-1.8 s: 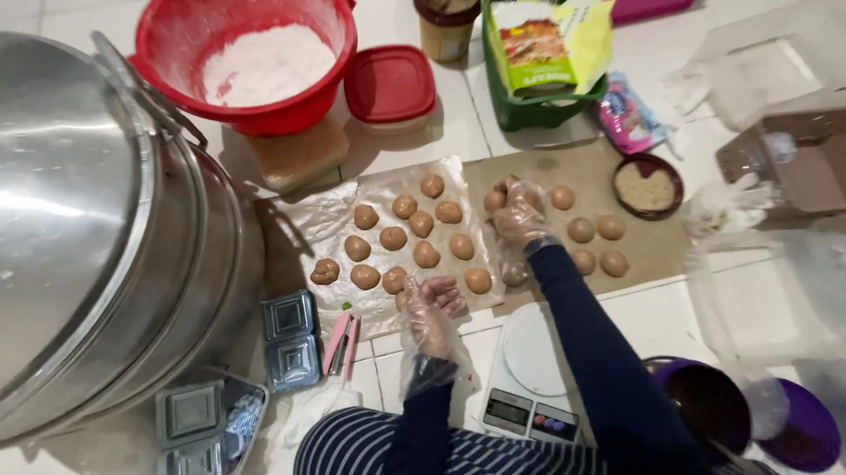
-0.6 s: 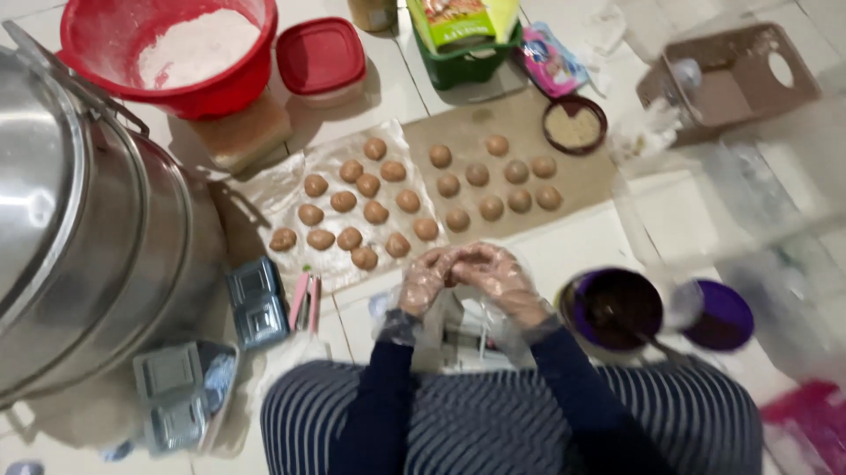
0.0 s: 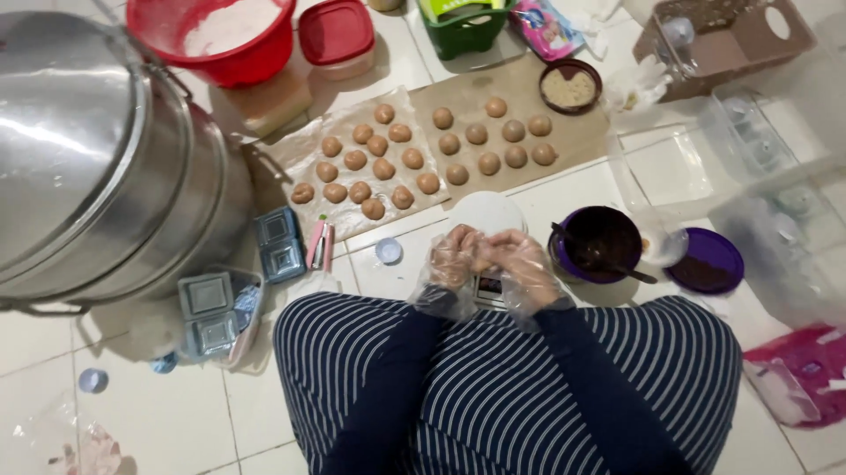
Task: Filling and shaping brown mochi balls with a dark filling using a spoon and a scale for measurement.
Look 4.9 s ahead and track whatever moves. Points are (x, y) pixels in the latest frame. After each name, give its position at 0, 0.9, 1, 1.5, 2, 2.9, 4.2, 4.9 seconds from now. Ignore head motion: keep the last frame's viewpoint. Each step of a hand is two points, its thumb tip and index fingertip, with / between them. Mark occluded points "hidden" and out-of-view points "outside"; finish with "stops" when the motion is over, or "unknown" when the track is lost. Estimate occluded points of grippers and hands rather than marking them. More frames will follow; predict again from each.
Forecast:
brown mochi ball: (482, 251) (493, 231) stops
metal spoon: (619, 268) (619, 268) (619, 268) (608, 259) hidden hidden (615, 271) (569, 249)
metal spoon: hidden hidden hidden hidden (577, 199) (590, 189) (588, 190) (496, 192)
purple tub of dark filling: (599, 245) (599, 245) (599, 245) (599, 245) (599, 245) (596, 233) (597, 237) (608, 221)
left hand: (479, 234)/(481, 235) (498, 219)/(541, 257) (501, 216)/(546, 258) (572, 225)/(561, 211) (550, 220)/(557, 217) (604, 217)/(578, 212) (599, 223)/(579, 213) (489, 214)/(485, 211)
right hand: (481, 251)/(488, 240) (545, 233)/(520, 194) (545, 188)/(528, 193) (608, 260)/(632, 245) (635, 259)/(640, 255) (622, 276)/(614, 275) (639, 283)/(623, 269) (587, 266)/(581, 262)

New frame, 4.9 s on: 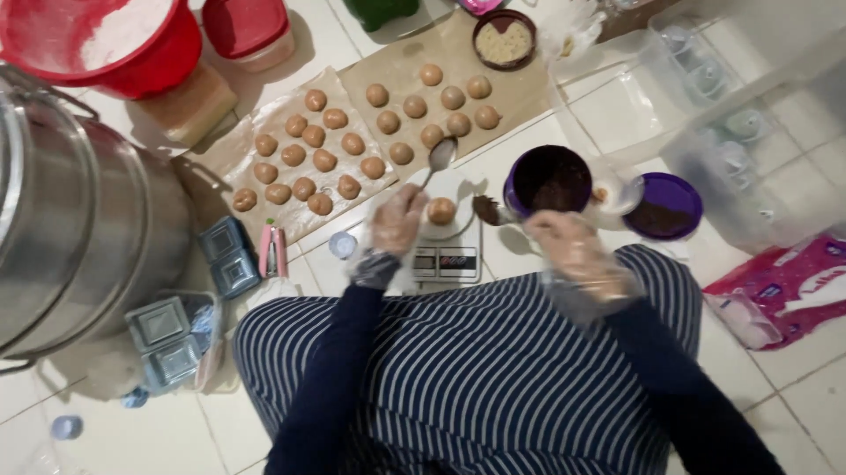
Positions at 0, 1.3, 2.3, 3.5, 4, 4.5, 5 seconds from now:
metal spoon: (513, 220) (469, 226) (490, 194) (573, 201) stops
metal spoon: (432, 172) (419, 227) (425, 196) (613, 199) stops
left hand: (428, 196)/(427, 193) (363, 254)/(376, 249) (415, 224)/(408, 224) (398, 214)/(407, 192) (431, 216)/(425, 213) (420, 216)/(420, 212) (410, 218)/(411, 196)
right hand: (531, 236)/(526, 232) (477, 233)/(472, 234) (509, 209)/(506, 204) (467, 215)/(459, 195) (453, 217)/(455, 211) (449, 209)/(448, 209) (459, 212)/(468, 205)

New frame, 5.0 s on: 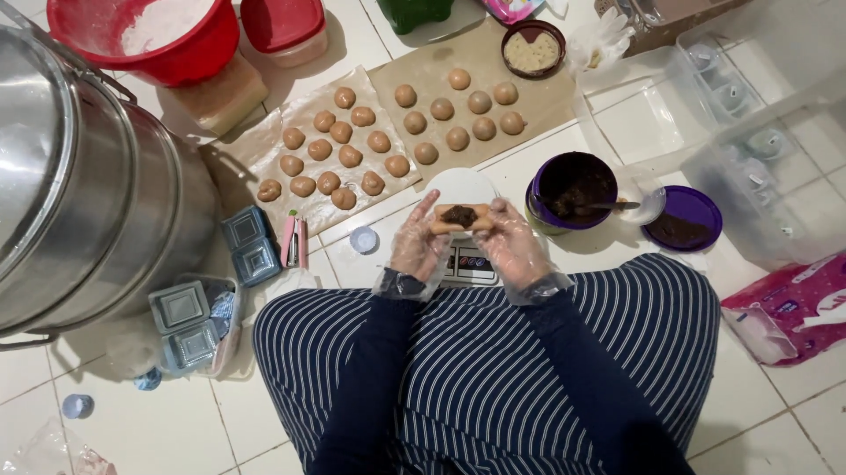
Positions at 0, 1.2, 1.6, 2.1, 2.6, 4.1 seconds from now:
brown mochi ball: (460, 218) (453, 244) (451, 249) (456, 242) (456, 234) (451, 234)
left hand: (437, 215)/(438, 193) (458, 221)/(467, 223) (458, 233)/(460, 226) (445, 208)/(466, 218) (453, 202)/(465, 216) (433, 204)/(462, 221)
right hand: (487, 211)/(496, 205) (460, 260)/(467, 240) (448, 261)/(446, 241) (452, 227)/(460, 220) (444, 241)/(447, 229) (448, 232)/(448, 225)

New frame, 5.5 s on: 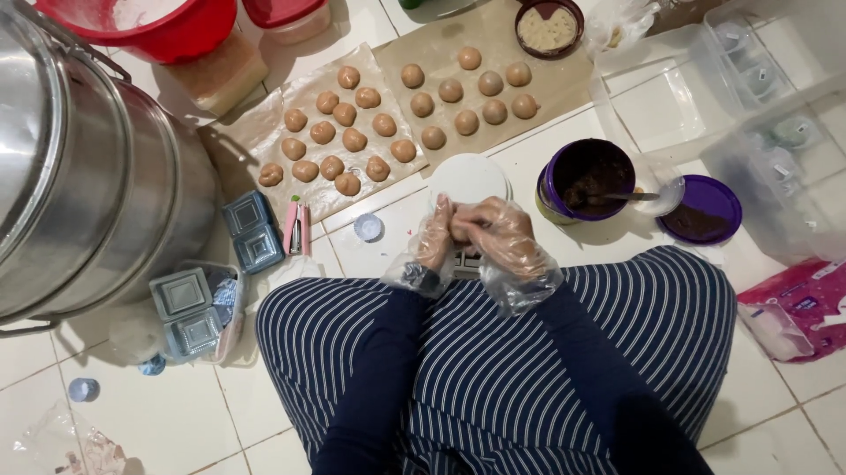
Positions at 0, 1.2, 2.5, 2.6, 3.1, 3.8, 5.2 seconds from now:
brown mochi ball: (460, 228) (456, 223) (478, 213) (482, 214) (454, 219) (459, 77) (431, 64)
brown mochi ball: (469, 58) (469, 58) (469, 58) (469, 58) (469, 58) hidden (451, 212)
left hand: (456, 198)/(467, 195) (447, 190)/(468, 208) (436, 191)/(484, 219) (445, 195)/(486, 232) (421, 184)/(464, 179) (346, 155)/(363, 136) (454, 211)/(452, 197)
right hand: (463, 227)/(454, 213) (451, 227)/(452, 211) (458, 235)/(464, 195) (460, 235)/(465, 193) (444, 214)/(446, 195) (446, 83)/(450, 63) (447, 223)/(458, 194)

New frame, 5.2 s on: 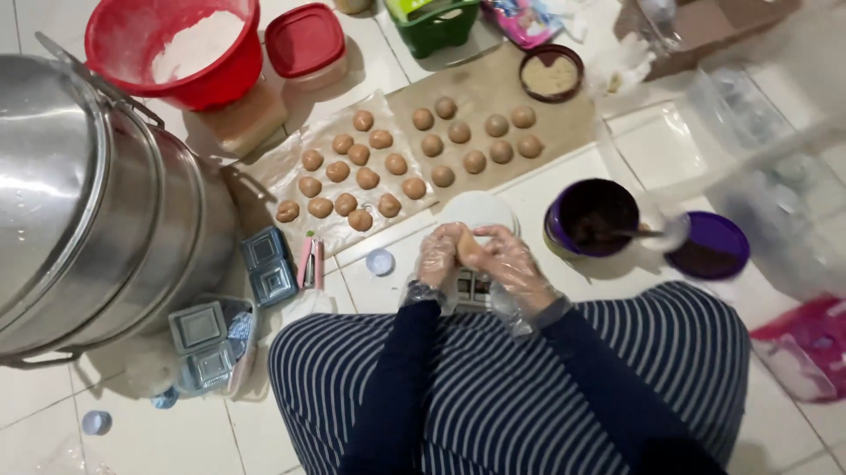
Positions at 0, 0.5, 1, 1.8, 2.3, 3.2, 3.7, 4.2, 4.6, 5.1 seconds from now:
brown mochi ball: (468, 247) (480, 248) (481, 234) (495, 233) stops
metal spoon: (624, 234) (624, 234) (624, 234) (633, 225) (639, 219) hidden hidden (655, 238) (625, 238) (518, 248)
metal spoon: (660, 234) (660, 234) (660, 234) hidden hidden (584, 183) (583, 184) (561, 175) (531, 202) (482, 255)
left hand: (470, 246)/(468, 232) (462, 225)/(464, 230) (400, 231)/(424, 226) (598, 228)/(575, 236) (594, 244)/(572, 257) (564, 234)/(570, 231) (564, 225)/(572, 222) (545, 209)/(554, 211) (504, 225)/(502, 225) (451, 260)/(439, 265)
right hand: (464, 259)/(476, 230) (486, 244)/(495, 241) (494, 217)/(491, 213) (619, 241)/(629, 234) (712, 200)/(698, 216) (632, 215)/(626, 228) (614, 230)/(611, 231) (675, 251)/(663, 254) (628, 251)/(623, 245) (529, 264)/(521, 249)

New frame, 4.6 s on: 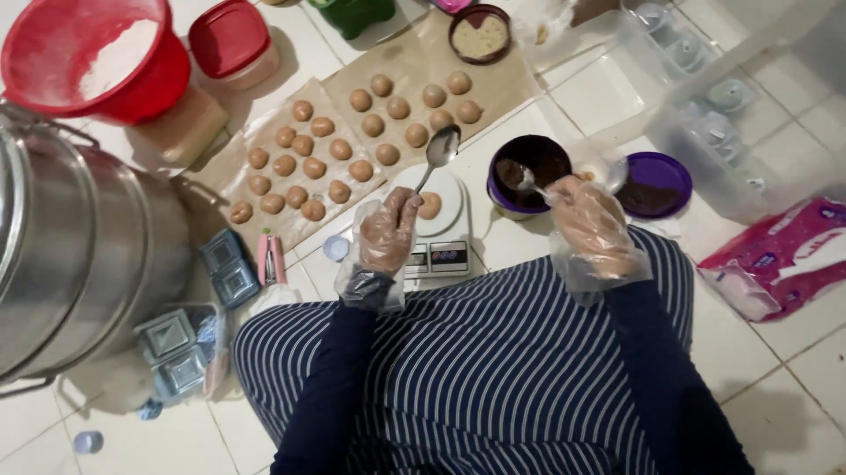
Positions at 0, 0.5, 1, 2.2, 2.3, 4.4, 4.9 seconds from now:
metal spoon: (539, 189) (449, 214) (450, 215) (457, 193) (466, 191) (446, 201) (436, 200)
metal spoon: (432, 166) (405, 227) (401, 226) (389, 216) (398, 210) hidden hidden
left hand: (416, 194)/(417, 194) (380, 237)/(371, 243) (377, 237)/(376, 240) (368, 249)/(373, 242) (387, 241)/(383, 236) (419, 218)/(420, 218) (386, 203)/(399, 200)
right hand: (547, 202)/(545, 196) (463, 230)/(455, 216) (462, 234)/(452, 221) (501, 216)/(475, 198) (487, 214)/(470, 198) (448, 204)/(451, 201) (439, 198)/(440, 195)

